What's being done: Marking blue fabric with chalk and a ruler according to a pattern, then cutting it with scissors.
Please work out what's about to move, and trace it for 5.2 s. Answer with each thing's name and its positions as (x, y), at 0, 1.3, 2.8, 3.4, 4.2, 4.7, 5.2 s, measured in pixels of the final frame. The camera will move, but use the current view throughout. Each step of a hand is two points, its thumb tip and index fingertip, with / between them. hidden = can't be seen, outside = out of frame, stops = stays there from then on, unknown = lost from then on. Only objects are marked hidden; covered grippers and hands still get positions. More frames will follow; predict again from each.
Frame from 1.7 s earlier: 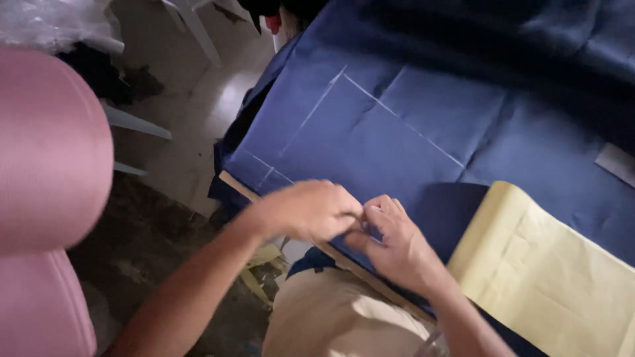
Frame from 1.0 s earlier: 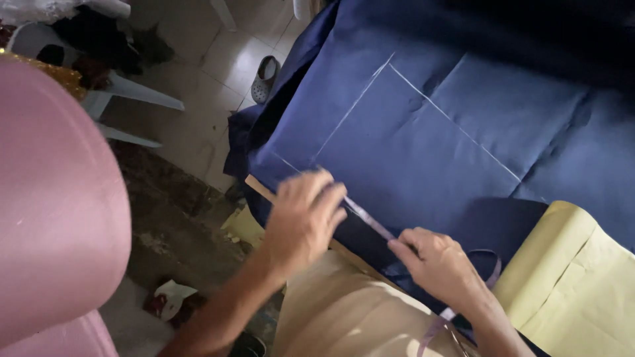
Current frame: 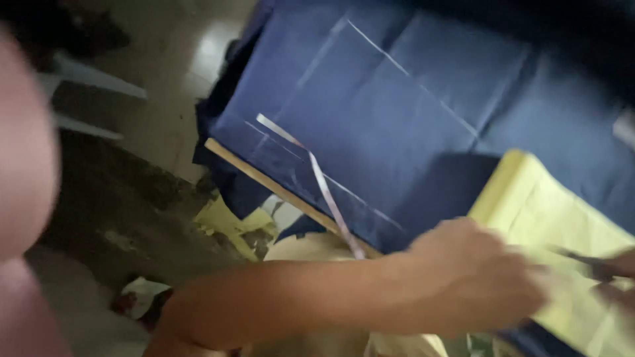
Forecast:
purple measuring tape: (327, 196) (317, 174) (361, 198) (374, 204) (401, 193) (423, 160) (428, 161)
white tailor's chalk: hidden hidden (344, 150) (285, 150) (383, 123) (414, 104) (361, 55)
left hand: (518, 301)/(518, 302) (318, 213)/(301, 163) (313, 213)/(296, 164) (315, 217)/(289, 163) (335, 190)/(312, 135) (362, 136)/(341, 86) (363, 139)/(350, 88)
right hand: (587, 293)/(574, 254) (320, 176)/(333, 185) (348, 161)/(343, 153) (284, 144)/(278, 149) (386, 124)/(384, 120) (416, 106)/(416, 101) (364, 57)/(360, 51)

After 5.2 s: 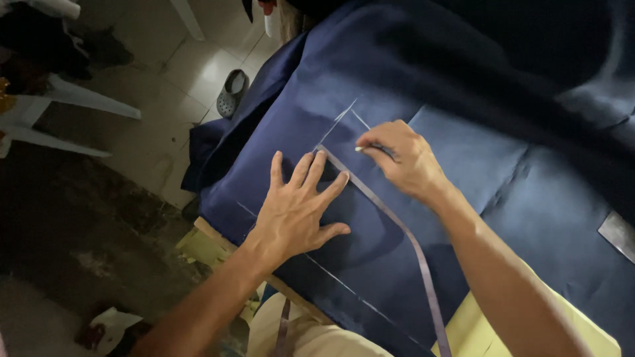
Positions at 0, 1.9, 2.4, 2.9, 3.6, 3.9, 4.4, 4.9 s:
purple measuring tape: (411, 236) outside stops
long metal ruler: (619, 236) (619, 236) (619, 236) (424, 222) (277, 211) (270, 209) (279, 218) (285, 217)
right hand: (362, 151)/(359, 145) (623, 221)/(615, 201) unknown

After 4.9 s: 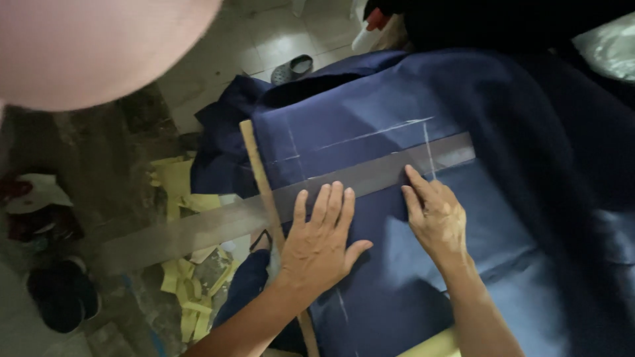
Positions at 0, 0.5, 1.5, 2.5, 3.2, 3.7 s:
long metal ruler: (283, 203) (280, 208) (281, 212) (291, 210) outside (499, 355)
left hand: (372, 244)/(351, 192) (376, 244)/(358, 190) (375, 248)/(358, 195) (333, 243)/(313, 217) outside outside
right hand: (403, 189)/(408, 168) (409, 192)/(412, 169) (322, 177)/(317, 179) outside outside outside

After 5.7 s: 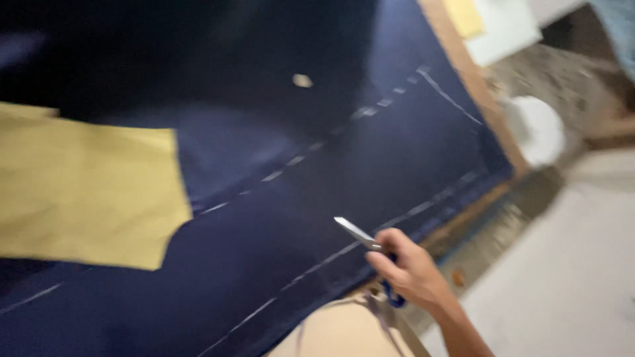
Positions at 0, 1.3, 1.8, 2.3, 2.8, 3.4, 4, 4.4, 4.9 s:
yellow paper pattern: (69, 188) outside (167, 125) (167, 125) (167, 125) hidden hidden hidden hidden
blue-handled scissors: (375, 248) (407, 268) (401, 266) (433, 230) (535, 209) (533, 209) (515, 211) (515, 213) (503, 202)
left hand: (88, 37)/(69, 8) (159, 99)/(131, 64) (207, 136)/(204, 123) (414, 216)/(427, 211) (525, 198)/(506, 186) (499, 178)/(489, 188) (490, 178)/(487, 176) stops
right hand: (371, 256)/(375, 252) (404, 278)/(407, 272) (400, 264)/(393, 262) (467, 224)/(442, 229) (551, 231)/(539, 226) (543, 226)/(551, 223) (516, 226)/(528, 225) (518, 231)/(533, 230) (505, 221)/(511, 220)

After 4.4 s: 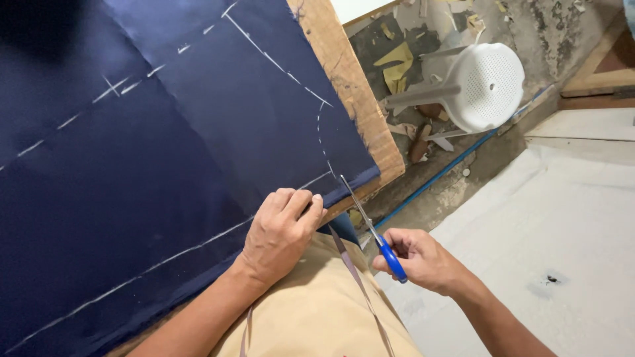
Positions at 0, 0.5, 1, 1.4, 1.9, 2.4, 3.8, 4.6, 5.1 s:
blue-handled scissors: (377, 238) (367, 220) (364, 217) (355, 205) (348, 206) (338, 201) (311, 173) (317, 169) (403, 155)
left hand: (326, 208)/(317, 199) (322, 208)/(320, 198) (323, 209)/(321, 197) (315, 207)/(325, 190) (301, 155)/(311, 145) (301, 114)/(305, 107) (283, 119)/(314, 103) (281, 123)/(316, 108) (364, 165)/(332, 148)
right hand: (374, 263)/(391, 263) (360, 249)/(371, 245) (352, 242)/(364, 240) (348, 233)/(366, 233) (333, 225)/(346, 230) (316, 215)/(329, 224) (294, 179)/(304, 201) (318, 181)/(301, 203) (412, 192)/(424, 177)

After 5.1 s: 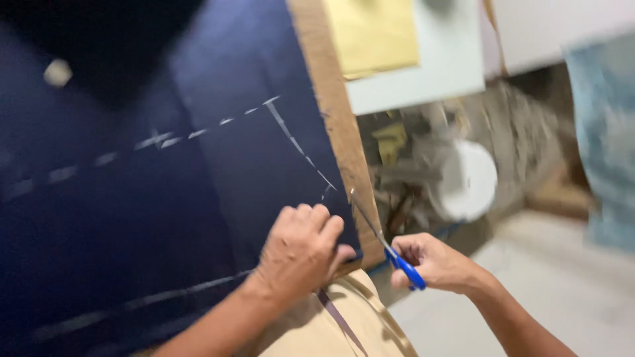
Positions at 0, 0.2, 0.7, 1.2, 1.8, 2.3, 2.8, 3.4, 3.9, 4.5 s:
blue-handled scissors: (388, 249) (408, 226) (408, 203) (418, 207) (399, 195) (401, 193) (414, 203) (389, 252) (374, 252) (366, 252)
small blue fabric scrap: (345, 233) (345, 233) (336, 225) (334, 224) (334, 221) (333, 223) (351, 304) hidden hidden hidden
left hand: (354, 254)/(331, 236) (355, 242)/(338, 227) (342, 230)/(336, 224) (339, 229)/(335, 226) (335, 233)/(334, 227) (335, 234)/(333, 228) (349, 305)/(350, 302) (313, 288)/(321, 302) (312, 299)/(316, 291) (316, 304)/(320, 293)
right hand: (390, 284)/(403, 273) (419, 255)/(431, 244) (421, 229)/(431, 212) (432, 222)/(442, 216) (412, 222)/(422, 204) (410, 221)/(421, 203) (425, 229)/(437, 197) (413, 272)/(427, 248) (393, 278)/(396, 243) (385, 280)/(391, 247)

